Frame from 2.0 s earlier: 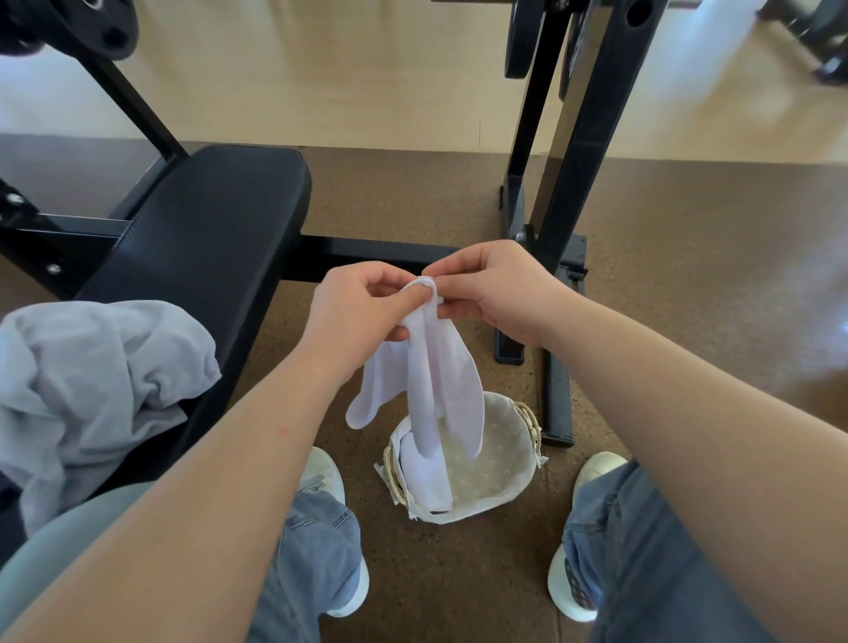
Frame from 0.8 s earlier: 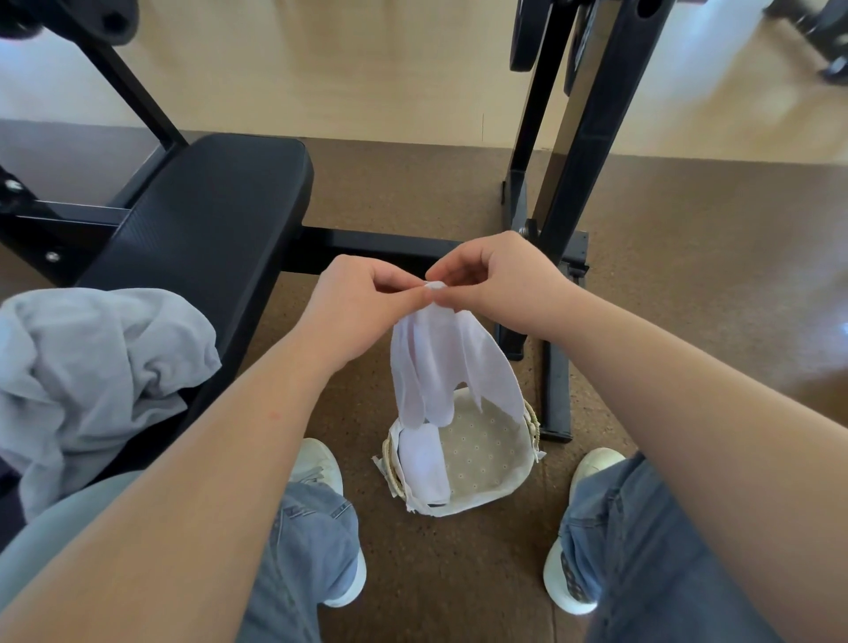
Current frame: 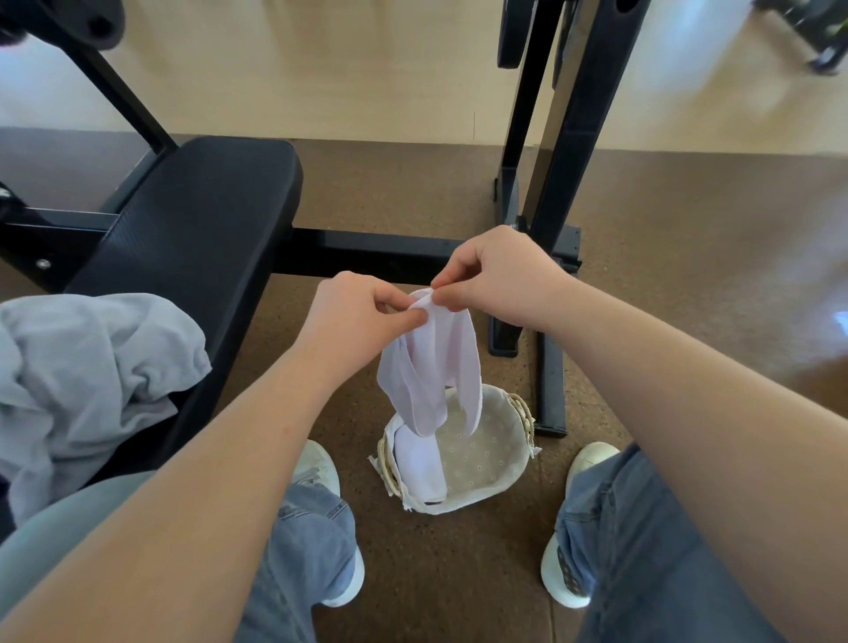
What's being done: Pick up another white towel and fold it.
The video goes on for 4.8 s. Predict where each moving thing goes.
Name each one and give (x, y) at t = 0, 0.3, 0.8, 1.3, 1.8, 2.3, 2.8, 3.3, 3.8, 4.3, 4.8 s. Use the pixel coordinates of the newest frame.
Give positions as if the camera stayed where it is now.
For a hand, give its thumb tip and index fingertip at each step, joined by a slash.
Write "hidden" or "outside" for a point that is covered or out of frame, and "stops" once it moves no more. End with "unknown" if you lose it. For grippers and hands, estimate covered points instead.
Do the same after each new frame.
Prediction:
white towel: (429, 361) (427, 359) (424, 360) (436, 362) (448, 334) (513, 350) (485, 359) (502, 434) (440, 468) (403, 434) (388, 425)
left hand: (421, 308)/(420, 299) (425, 306)/(422, 298) (425, 303)/(423, 293) (414, 306)/(411, 296) (413, 329)/(409, 337) (393, 356)/(386, 377) (372, 312)/(360, 289) (474, 374)/(477, 345) (461, 367)/(464, 380) (415, 314)/(419, 313) (395, 306)/(405, 306)
right hand: (430, 291)/(428, 289) (432, 298)/(431, 297) (438, 289)/(437, 290) (437, 282)/(424, 283) (493, 238)/(481, 234) (617, 245)/(606, 247) (594, 272)/(585, 279) (473, 350)/(465, 351) (460, 358)/(459, 355) (453, 386)/(440, 369) (432, 393)/(420, 383)

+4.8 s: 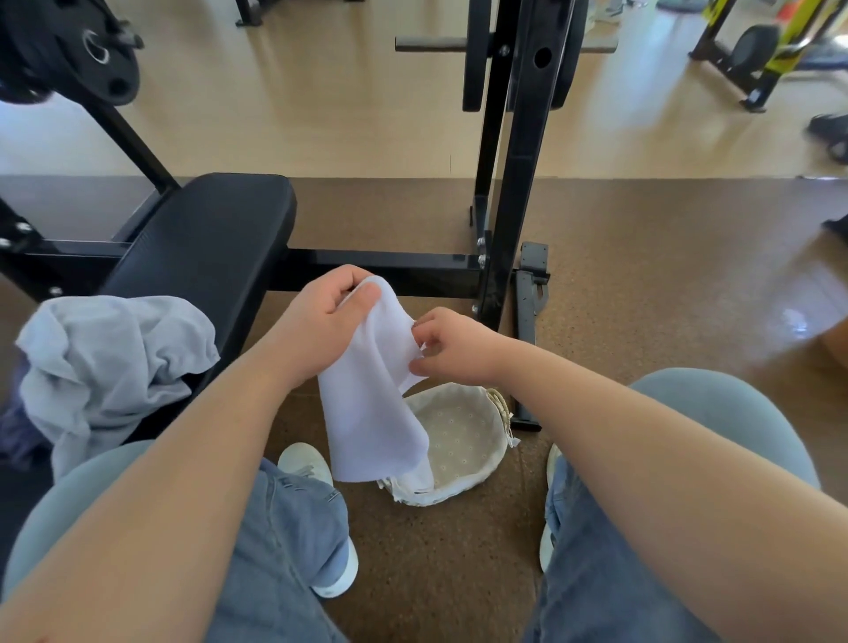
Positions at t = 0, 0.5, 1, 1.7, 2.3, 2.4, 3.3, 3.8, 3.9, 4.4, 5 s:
white towel: (371, 384) (359, 387) (384, 338) (403, 346) (402, 353) (400, 354) (401, 347) (404, 336) (404, 332) (412, 321) (405, 329)
left hand: (373, 282)/(381, 285) (339, 266)/(354, 278) (299, 259)/(307, 266) (298, 279)/(303, 284) (305, 295)/(310, 295) (303, 293)/(309, 294) (299, 297)/(305, 296) (298, 288)/(305, 290) (293, 281)/(300, 290) (306, 264)/(314, 263) (306, 264)/(311, 271)
right hand: (407, 361)/(398, 356) (416, 383)/(415, 378) (482, 349)/(474, 349) (499, 314)/(491, 313) (506, 335)/(500, 336) (501, 336)/(501, 339) (505, 318)/(504, 323) (510, 300)/(512, 290) (511, 294)/(513, 282) (522, 259)/(522, 259) (504, 271)/(504, 278)

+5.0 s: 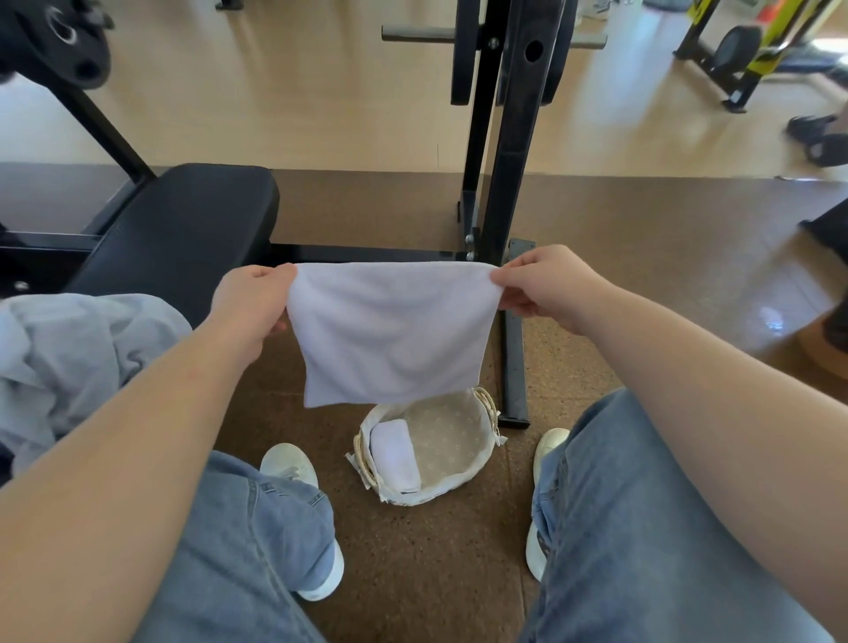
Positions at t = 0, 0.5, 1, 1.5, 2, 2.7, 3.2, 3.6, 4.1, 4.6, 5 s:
white towel: (392, 330) (405, 342) (390, 367) (393, 356) (399, 350) (382, 364) (384, 353) (395, 337) (405, 331) (408, 330) (414, 336)
left hand: (288, 262)/(294, 269) (371, 283)/(371, 283) (380, 304)/(379, 302) (377, 306)/(386, 301) (346, 306)/(332, 296) (336, 302)/(345, 303) (383, 310)/(380, 306) (354, 281)/(351, 296) (350, 298)/(329, 262) (347, 315)/(368, 296) (360, 320)/(366, 296)
right hand: (493, 271)/(493, 278) (418, 283)/(418, 291) (394, 294)/(393, 300) (380, 307)/(381, 303) (406, 294)/(400, 293) (426, 303)/(421, 302) (437, 287)/(433, 288) (431, 282)/(436, 269) (432, 286)/(433, 272) (432, 302)/(426, 277) (435, 307)/(425, 275)

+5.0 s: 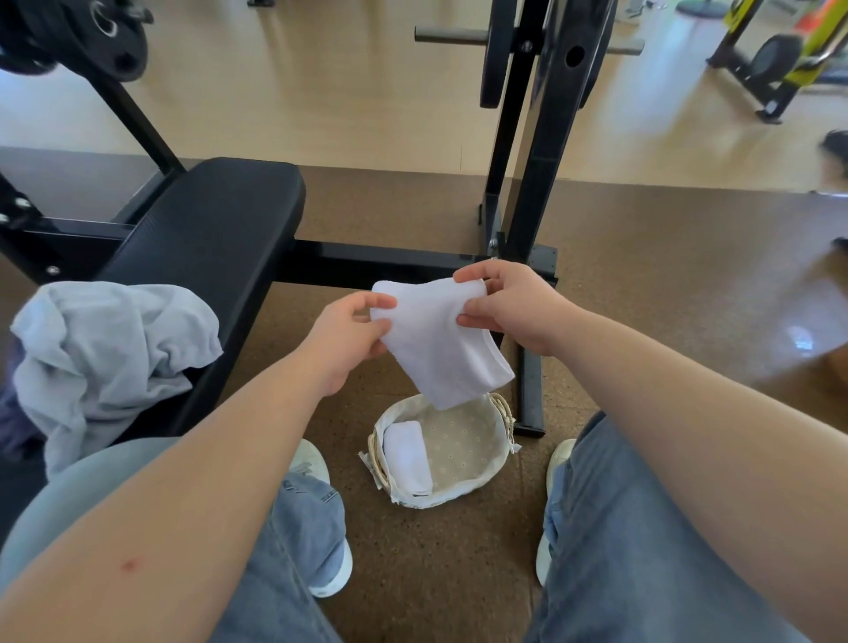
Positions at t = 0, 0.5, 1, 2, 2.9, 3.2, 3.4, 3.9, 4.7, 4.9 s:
white towel: (439, 339) (428, 341) (421, 334) (421, 339) (425, 316) (423, 326) (422, 304) (430, 333) (383, 326) (390, 338)
left hand: (386, 321)/(393, 297) (383, 320)/(379, 293) (383, 308)/(378, 302) (395, 326)/(380, 266) (409, 328)/(383, 261) (405, 343)/(398, 297) (393, 289)/(369, 279) (419, 349)/(415, 316) (381, 284)/(367, 298) (393, 294)/(378, 294)
right hand: (462, 311)/(453, 278) (467, 318)/(456, 298) (455, 307)/(459, 296) (455, 328)/(445, 298) (443, 311)/(439, 259) (451, 329)/(437, 282) (450, 285)/(454, 269) (441, 322)/(444, 292) (386, 356)/(396, 333) (385, 329)/(397, 283)

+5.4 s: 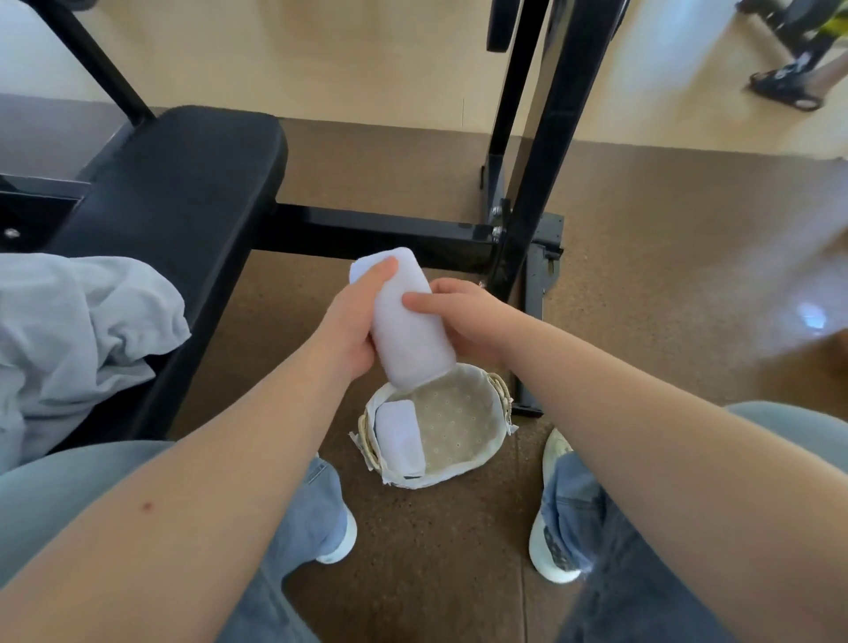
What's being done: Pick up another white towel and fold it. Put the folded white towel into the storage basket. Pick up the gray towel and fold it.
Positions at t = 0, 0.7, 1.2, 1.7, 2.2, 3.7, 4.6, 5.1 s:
white towel: (404, 320) (450, 410) (432, 427) (429, 433) (426, 434) (434, 439) stops
gray towel: (73, 338) (73, 338) (73, 338) (73, 338) (73, 338) (73, 338) (163, 293) (188, 256)
left hand: (397, 264)/(391, 285) (396, 387)/(397, 382) (405, 448)/(412, 414) (393, 438)/(389, 404) (400, 446)/(396, 403) (234, 305)/(227, 258) (17, 323)/(17, 302) (73, 354)/(61, 298)
right hand: (399, 302)/(408, 304) (446, 401)/(455, 382) (439, 419)/(443, 400) (434, 445)/(419, 398) (419, 459)/(421, 395) (262, 323)/(248, 260) outside (80, 177)/(62, 192)

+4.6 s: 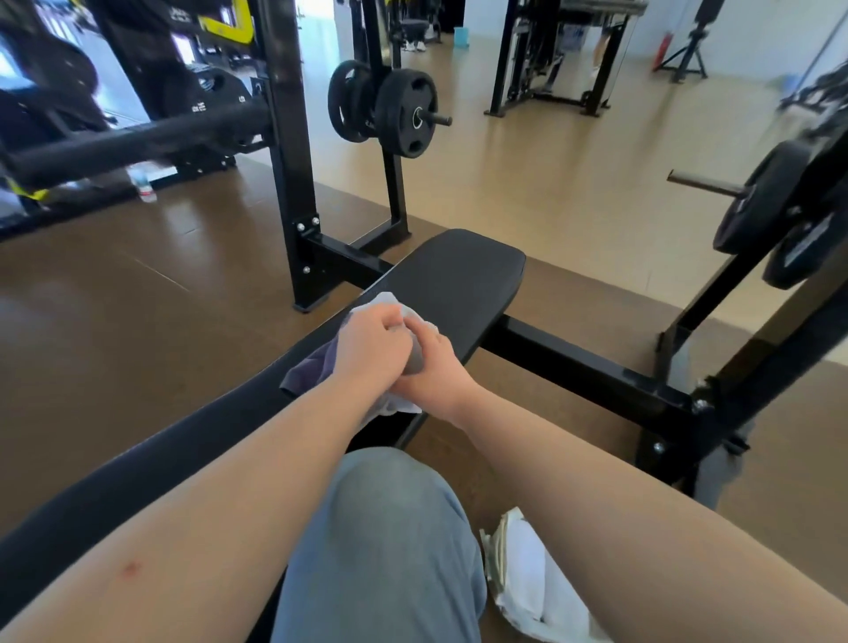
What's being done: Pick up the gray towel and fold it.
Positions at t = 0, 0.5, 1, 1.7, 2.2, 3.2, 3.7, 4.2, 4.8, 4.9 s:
gray towel: (404, 347) (440, 329) (491, 357) (557, 404) (661, 495) (633, 469) (643, 444) (625, 467) (636, 437) (631, 433)
left hand: (394, 346)/(389, 332) (400, 376)/(403, 337) (419, 385)/(413, 337) (455, 379)/(472, 344) (465, 386)/(471, 342) (643, 433)/(641, 438) (691, 352)/(694, 357) (740, 362)/(745, 362) (714, 404)/(719, 378) (694, 382)/(703, 375)
right hand: (368, 371)/(389, 312) (480, 279)/(470, 285) (571, 314)/(557, 301) (653, 375)/(631, 361) (673, 414)/(646, 391) (719, 408)/(695, 380) (766, 411)/(745, 396) (723, 398)/(713, 384) (755, 355)/(743, 358) (750, 361)/(741, 362)

